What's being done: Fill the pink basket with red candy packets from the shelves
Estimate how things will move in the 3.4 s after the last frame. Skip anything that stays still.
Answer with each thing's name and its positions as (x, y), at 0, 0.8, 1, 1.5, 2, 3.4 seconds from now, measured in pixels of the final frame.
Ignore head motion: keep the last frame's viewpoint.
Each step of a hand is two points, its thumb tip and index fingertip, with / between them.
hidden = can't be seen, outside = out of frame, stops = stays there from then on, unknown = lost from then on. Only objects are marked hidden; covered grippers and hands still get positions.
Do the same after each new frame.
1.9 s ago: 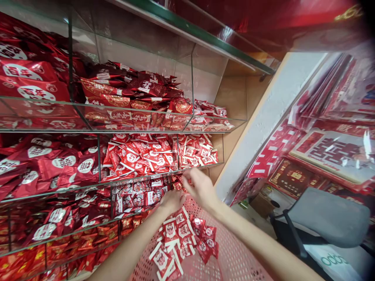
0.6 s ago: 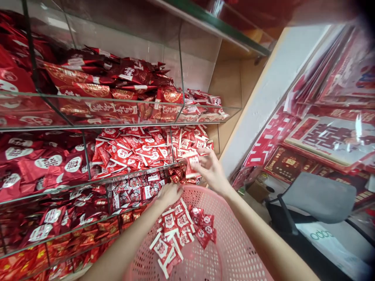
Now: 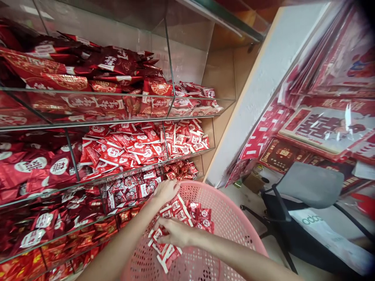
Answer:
pink perforated plastic basket: (196, 237) (195, 229) (199, 226) (200, 230) (196, 234) (196, 219)
red and white candy packet: hidden hidden (180, 149) (193, 142) (174, 213) hidden
right hand: (159, 245)/(156, 231) (177, 169)/(172, 167) (181, 153)/(178, 150) (195, 144)/(191, 145) (178, 206)/(180, 209) unknown

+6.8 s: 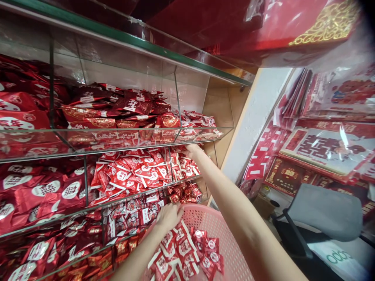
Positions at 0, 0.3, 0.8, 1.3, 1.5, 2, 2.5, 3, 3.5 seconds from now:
pink perforated plastic basket: (202, 251) (203, 255) (200, 272) (204, 272) (204, 271) (205, 271) (203, 271) (203, 270) (204, 267)
handful of red and white candy packets: (186, 152) (190, 155) (199, 230) (175, 246) (174, 250) (178, 248) (182, 239) (186, 231) (183, 227)
right hand: (181, 135)/(180, 135) (191, 150)/(192, 149) (198, 221)/(194, 219) (165, 257)/(166, 247) (165, 254)/(167, 247) (167, 250)/(174, 244) unknown

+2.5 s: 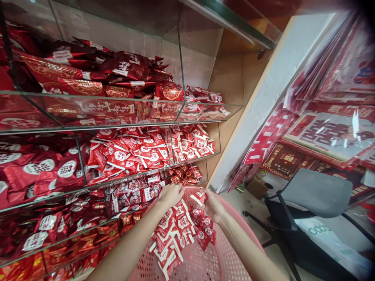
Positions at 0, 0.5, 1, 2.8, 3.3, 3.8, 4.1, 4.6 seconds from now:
pink perforated plastic basket: (200, 240) (200, 239) (201, 237) (200, 223) (205, 225) (203, 234) (201, 239) (199, 244)
handful of red and white candy packets: (181, 215) (185, 208) (182, 204) hidden hidden hidden hidden hidden
handful of red and white candy packets: hidden hidden hidden hidden (190, 147) (191, 144) (202, 182) (191, 262)

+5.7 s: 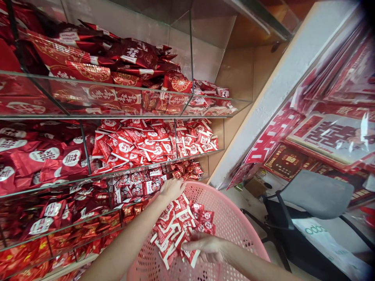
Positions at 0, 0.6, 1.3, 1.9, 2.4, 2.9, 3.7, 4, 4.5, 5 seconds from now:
pink perforated plastic basket: (198, 237) (199, 237) (199, 236) (199, 235) (200, 234) (202, 229) (204, 222) (204, 221) (203, 229) (203, 232)
handful of red and white candy packets: (189, 249) (188, 248) (183, 250) (180, 242) hidden hidden hidden hidden hidden hidden
handful of red and white candy packets: hidden hidden hidden hidden hidden hidden hidden (193, 129) (188, 140) (188, 140)
right hand: (186, 250)/(181, 244) (186, 250)/(183, 245) (182, 255)/(186, 253) (184, 248)/(185, 243) (183, 244)/(184, 242) (197, 165)/(200, 170) (179, 144)/(177, 135) (187, 130)/(190, 130) (179, 139)/(187, 139) (181, 138)/(186, 140)

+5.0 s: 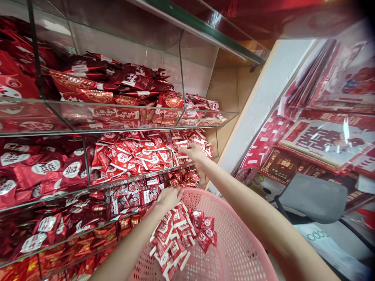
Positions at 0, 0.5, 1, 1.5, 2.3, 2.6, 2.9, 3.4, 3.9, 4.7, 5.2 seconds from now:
pink perforated plastic basket: (202, 242) (201, 244) (199, 245) (198, 245) (202, 250) (202, 250) (202, 248) (199, 245) stops
handful of red and white candy packets: (184, 149) (206, 150) (194, 222) (186, 230) (171, 249) (166, 257) (159, 265) (169, 218) (173, 218) (181, 211) (180, 213)
right hand: (177, 147)/(182, 149) (208, 148)/(204, 145) (193, 218)/(185, 210) (185, 233)/(178, 225) unknown

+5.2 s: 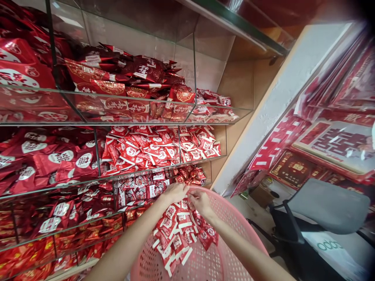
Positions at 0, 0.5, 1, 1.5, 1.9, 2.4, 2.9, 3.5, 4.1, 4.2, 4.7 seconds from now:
pink perforated plastic basket: (203, 240) (204, 238) (205, 235) (205, 232) (205, 237) (205, 236) (205, 239) stops
handful of red and white candy packets: hidden hidden hidden (192, 150) (190, 152) (191, 153) (200, 146) (200, 224) (184, 213) (183, 213) (187, 220)
right hand: (189, 194)/(190, 195) (197, 153)/(198, 150) (189, 155)/(196, 153) (194, 155)/(192, 153) (190, 161)/(189, 159) (189, 160)/(188, 155) (196, 148)/(195, 146) (195, 214)/(190, 215) (177, 204)/(181, 206) (177, 205)/(181, 206) (193, 220)/(192, 217)

